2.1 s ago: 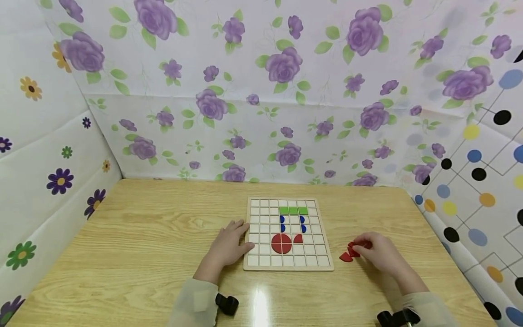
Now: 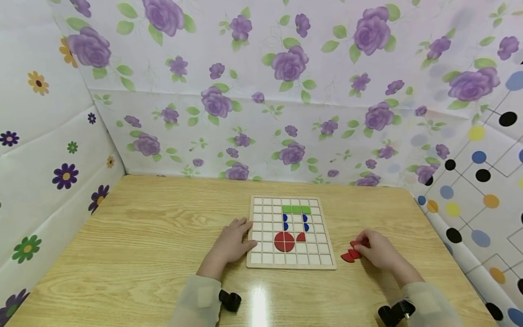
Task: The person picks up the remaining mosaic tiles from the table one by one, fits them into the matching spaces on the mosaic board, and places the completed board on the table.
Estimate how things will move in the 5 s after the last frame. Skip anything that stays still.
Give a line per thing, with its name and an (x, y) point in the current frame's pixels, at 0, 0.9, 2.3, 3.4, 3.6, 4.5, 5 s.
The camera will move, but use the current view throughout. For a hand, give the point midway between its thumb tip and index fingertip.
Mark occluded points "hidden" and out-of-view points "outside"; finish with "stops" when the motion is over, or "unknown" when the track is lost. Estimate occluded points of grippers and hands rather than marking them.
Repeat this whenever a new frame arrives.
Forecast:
red quarter-circle tile: (357, 243) (351, 233) (332, 232) (318, 235) (316, 236) (312, 238) (311, 237)
right hand: (350, 242) (340, 231) (322, 230) (314, 231) (313, 232) (312, 237) (311, 238)

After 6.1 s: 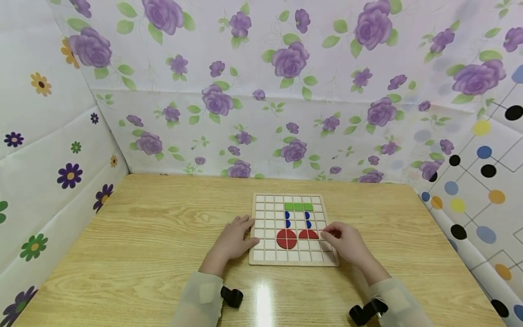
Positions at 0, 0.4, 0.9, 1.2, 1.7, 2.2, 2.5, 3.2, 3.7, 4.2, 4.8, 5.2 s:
right hand: (317, 231) (321, 231) (327, 231) (331, 231) (339, 232) (345, 237) (348, 243) (349, 248) (350, 249) (350, 248) (350, 243) (348, 241)

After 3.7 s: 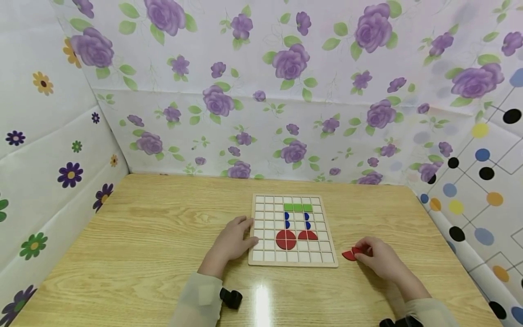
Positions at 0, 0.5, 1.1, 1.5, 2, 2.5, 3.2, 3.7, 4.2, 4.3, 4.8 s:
red quarter-circle tile: (357, 250) (358, 250) (360, 246) (359, 244) (353, 242) (346, 244) (342, 241) (335, 239) (330, 239) (329, 239) (324, 240)
right hand: (349, 250) (349, 249) (349, 244) (347, 242) (343, 239) (337, 239) (333, 235) (329, 236) (325, 236) (324, 237) (318, 238)

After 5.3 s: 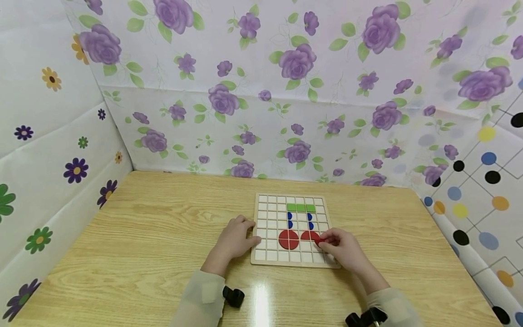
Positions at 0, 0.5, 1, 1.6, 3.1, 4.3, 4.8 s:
red quarter-circle tile: (319, 241) (312, 243) (306, 245) stops
right hand: (314, 240) (309, 241) (304, 243) (303, 242) (326, 233) (343, 244) (343, 255)

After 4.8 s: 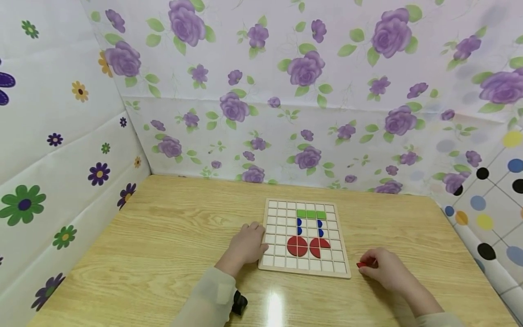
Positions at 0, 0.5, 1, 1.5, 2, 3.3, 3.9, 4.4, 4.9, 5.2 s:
red quarter-circle tile: (364, 264) (363, 264) (364, 264) (362, 260) (357, 255) (342, 255) (334, 255) (331, 256) (328, 253) (327, 253)
right hand: (353, 263) (356, 263) (358, 263) (355, 258) (349, 252) (336, 249) (330, 249) (325, 248) (323, 251) (322, 251)

